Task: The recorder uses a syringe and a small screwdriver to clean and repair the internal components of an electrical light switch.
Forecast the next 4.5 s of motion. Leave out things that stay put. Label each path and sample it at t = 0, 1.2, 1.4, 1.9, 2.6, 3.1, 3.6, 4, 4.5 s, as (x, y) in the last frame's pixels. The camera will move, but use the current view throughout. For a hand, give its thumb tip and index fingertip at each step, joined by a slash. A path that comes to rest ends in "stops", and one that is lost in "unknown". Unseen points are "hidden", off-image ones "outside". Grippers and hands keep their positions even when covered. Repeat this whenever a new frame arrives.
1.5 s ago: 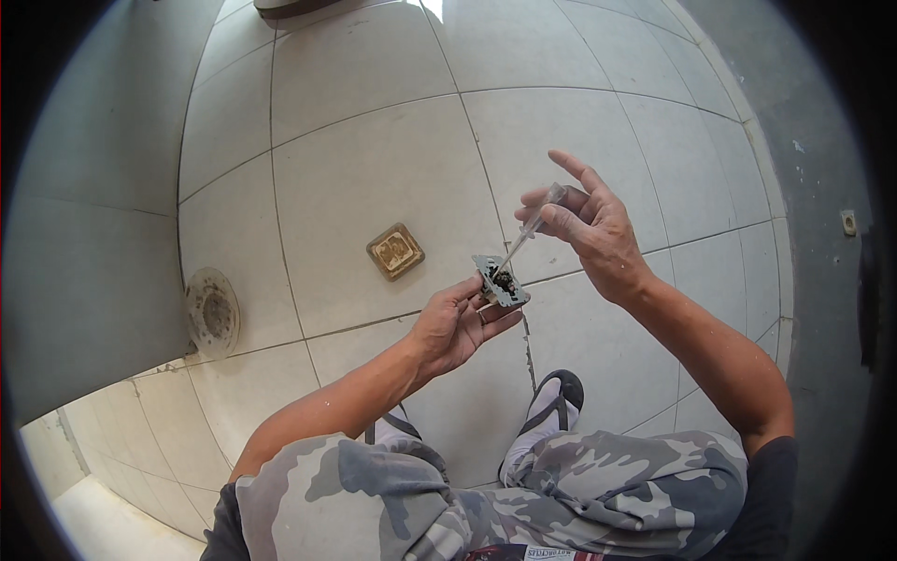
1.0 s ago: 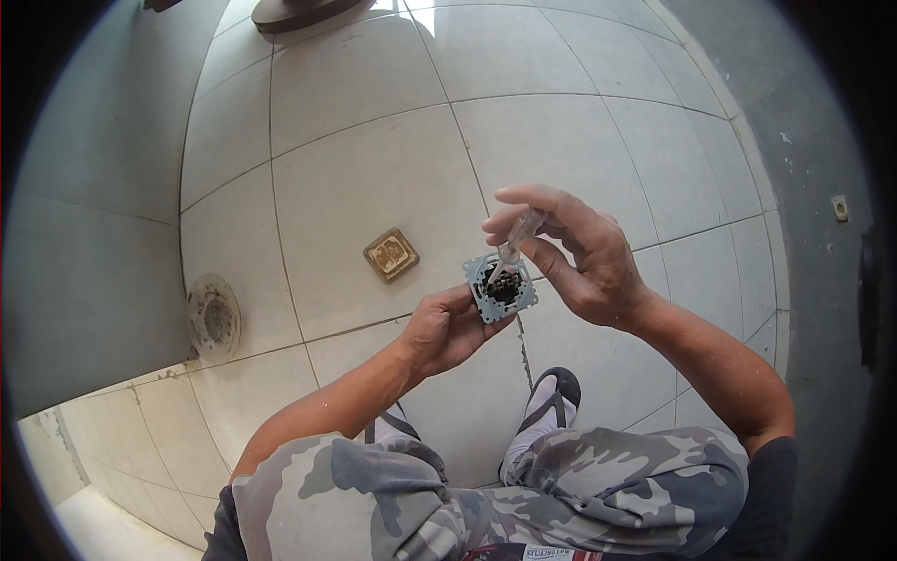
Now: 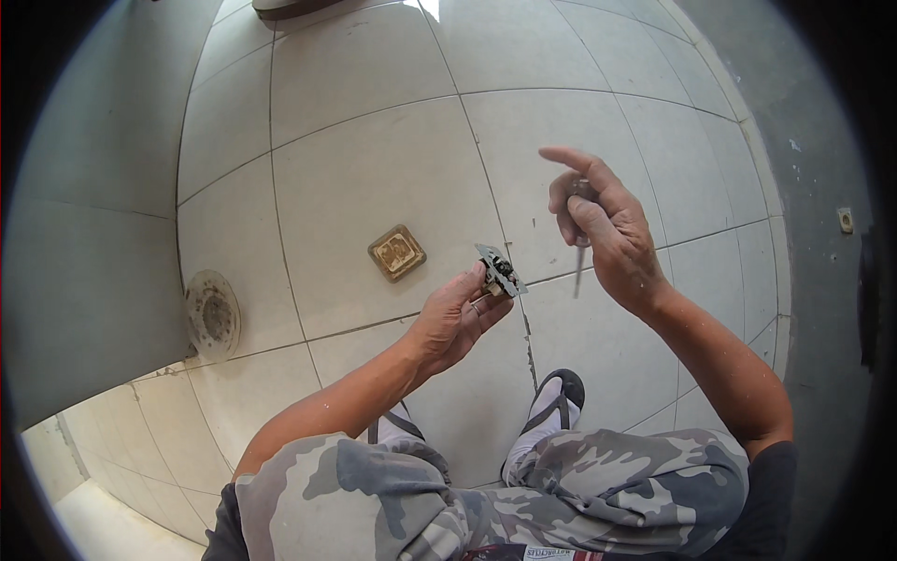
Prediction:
light switch mechanism with metal frame: (498, 273) (542, 290) (542, 292) (533, 298) (528, 296) (523, 320) (522, 318) (521, 321) (517, 309)
small clear-handled screwdriver: (582, 236) (567, 283) (567, 285) (562, 294) (565, 294) (560, 309) (552, 312) (557, 302) (562, 289)
left hand: (479, 266)/(500, 268) (525, 308)/(529, 273) (521, 302)/(528, 271) (516, 303)/(516, 279) (526, 321)/(519, 269) (520, 338)/(523, 299) (517, 331)/(520, 300) (515, 333)/(517, 304) (522, 331)/(517, 288)
right hand: (564, 218)/(542, 159) (541, 325)/(545, 254) (541, 327)/(542, 258) (535, 340)/(529, 264) (534, 342)/(531, 259) (536, 359)/(516, 302) (532, 352)/(520, 300) (532, 350)/(524, 299) (526, 302)/(524, 270)

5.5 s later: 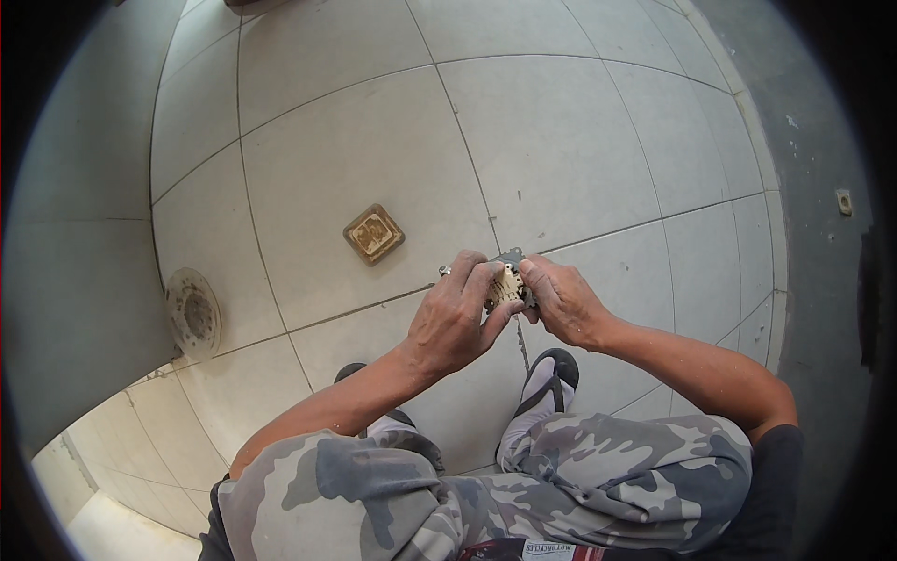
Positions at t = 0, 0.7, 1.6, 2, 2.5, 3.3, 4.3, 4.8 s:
light switch mechanism with metal frame: (509, 285) (514, 303) (510, 290) (509, 294) (509, 299) (498, 289) (493, 284) (489, 294)
small clear-handled screwdriver: hidden (582, 331) (587, 310) hidden hidden (553, 253) (529, 268) (517, 293)
left hand: (512, 309)/(500, 267) (507, 305)/(502, 285) (501, 309)/(503, 272) (501, 313)/(500, 276) (498, 317)/(497, 280) (489, 303)/(490, 269) (489, 295)/(490, 261) (487, 305)/(493, 274)
right hand: (525, 260)/(523, 294) (520, 269)/(529, 310) (522, 272)/(533, 292) (519, 281)/(525, 290) (518, 282)/(524, 294) (567, 207)/(554, 203) (537, 253)/(546, 247) (520, 302)/(535, 293)

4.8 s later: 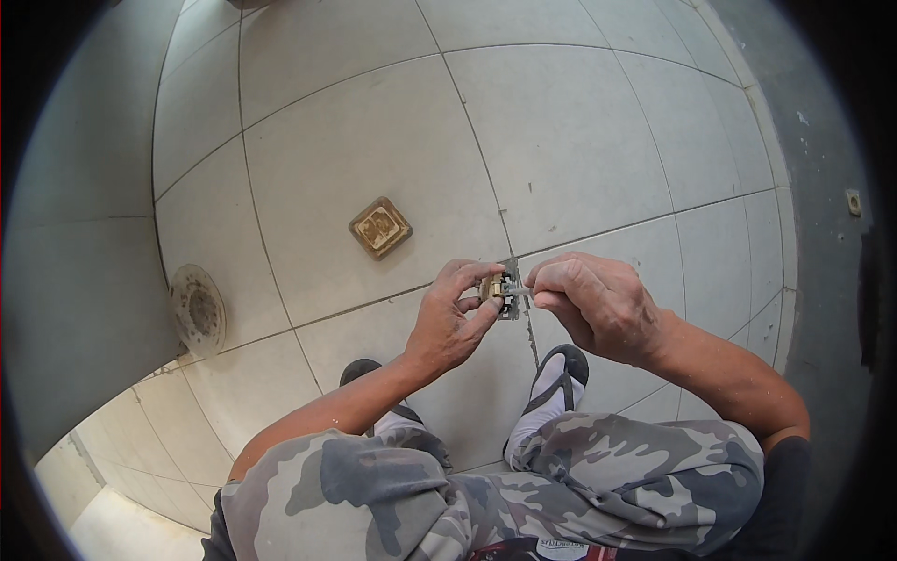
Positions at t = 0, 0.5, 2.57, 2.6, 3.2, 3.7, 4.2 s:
light switch mechanism with metal frame: (500, 289) (492, 284) (497, 271) (497, 271) (503, 277) stops
small clear-handled screwdriver: (530, 290) (542, 282) (537, 291) (537, 291) (556, 275) (545, 243) (547, 257)
left hand: (498, 300)/(504, 269) (486, 295)/(491, 264) (495, 288)/(491, 251) (494, 288)/(491, 252) (504, 288)/(489, 255) (504, 296)/(496, 255) (507, 300)/(505, 256)
right hand: (533, 299)/(549, 290) (561, 272)/(556, 263) (568, 312)/(560, 294) (567, 310)/(560, 294) (559, 283)/(569, 277) (557, 257)/(563, 249) (567, 274)/(563, 258)

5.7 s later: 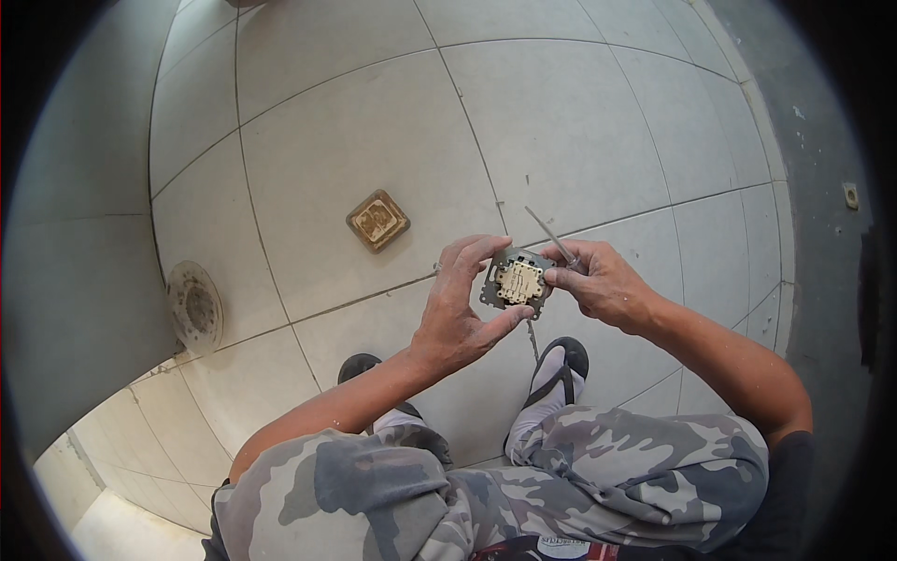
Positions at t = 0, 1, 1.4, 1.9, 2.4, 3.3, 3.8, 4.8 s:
light switch mechanism with metal frame: (516, 282) (520, 284) (515, 280) (513, 288) (516, 296) (513, 286) (515, 302) (493, 296)
small clear-handled screwdriver: (558, 244) (556, 248) (554, 250) (549, 258) (546, 264) (542, 273) (543, 268) (542, 262)
left hand: (523, 312)/(509, 245) (523, 304)/(512, 270) (513, 305)/(507, 267) (507, 305)/(508, 272) (515, 314)/(520, 281) (505, 287)/(506, 259) (501, 283)/(514, 291) (473, 278)/(505, 263)

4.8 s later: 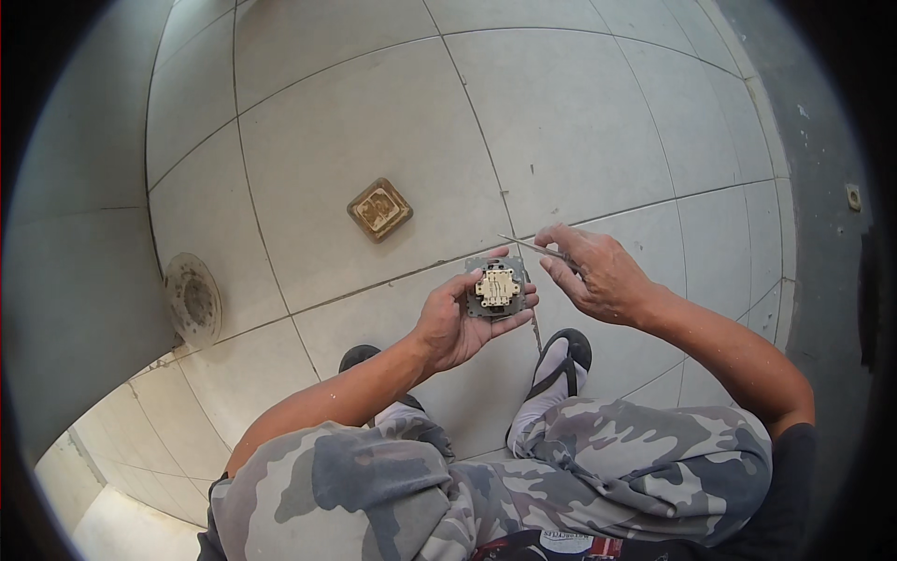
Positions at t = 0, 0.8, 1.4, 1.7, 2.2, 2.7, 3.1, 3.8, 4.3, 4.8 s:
light switch mechanism with metal frame: (496, 286) (454, 249) (464, 256) (470, 267) (469, 278) (468, 276) (468, 276) (472, 262) (482, 267) (478, 269)
small clear-handled screwdriver: (547, 252) (518, 248) (517, 258) (524, 268) (517, 281) (517, 283) (518, 283) (533, 252) (508, 248) (501, 257)
left hand: (477, 269)/(509, 253) (442, 237)/(474, 223) (449, 243)/(487, 229) (453, 250)/(492, 240) (457, 265)/(489, 258) (456, 267)/(489, 259) (456, 265)/(487, 260) (455, 252)/(489, 244) (467, 254)/(502, 248) (464, 255)/(500, 243)
right hand: (547, 267)/(546, 249) (542, 261)/(531, 246) (539, 269)/(526, 256) (545, 274)/(536, 265) (539, 298)/(525, 283) (537, 301)/(521, 284) (534, 297)/(521, 280) (539, 265)/(540, 257) (508, 276)/(512, 257) (504, 281)/(498, 254)

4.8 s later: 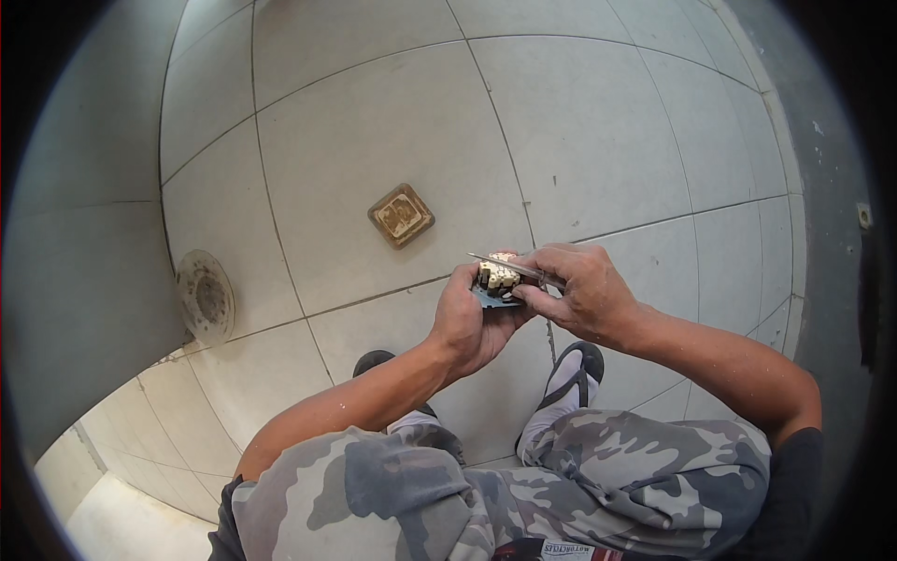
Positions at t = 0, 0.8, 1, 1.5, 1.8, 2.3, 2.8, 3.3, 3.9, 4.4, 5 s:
light switch mechanism with metal frame: (498, 280) (505, 276) (501, 276) (512, 278) (525, 292) (527, 294) (526, 300) stops
small clear-handled screwdriver: (521, 269) (530, 256) (527, 263) (537, 242) (545, 245) (546, 246) (548, 255) stops
left hand: (484, 265)/(520, 254) (487, 265)/(518, 259) (485, 264)/(517, 259) (488, 252)/(532, 275) (498, 256)/(539, 286) (494, 257)/(549, 283) (496, 263)/(547, 291) (500, 266)/(547, 297) (493, 265)/(548, 297) (497, 265)/(550, 304) (499, 267)/(551, 307)
right hand: (524, 293)/(519, 267) (528, 280)/(525, 260) (528, 283)/(527, 266) (534, 267)/(537, 272) (538, 270)/(545, 277) (549, 263)/(543, 272) (547, 283)/(544, 282) (552, 286)/(549, 287) (547, 280)/(540, 284) (549, 288)/(537, 287) (551, 288)/(540, 288)

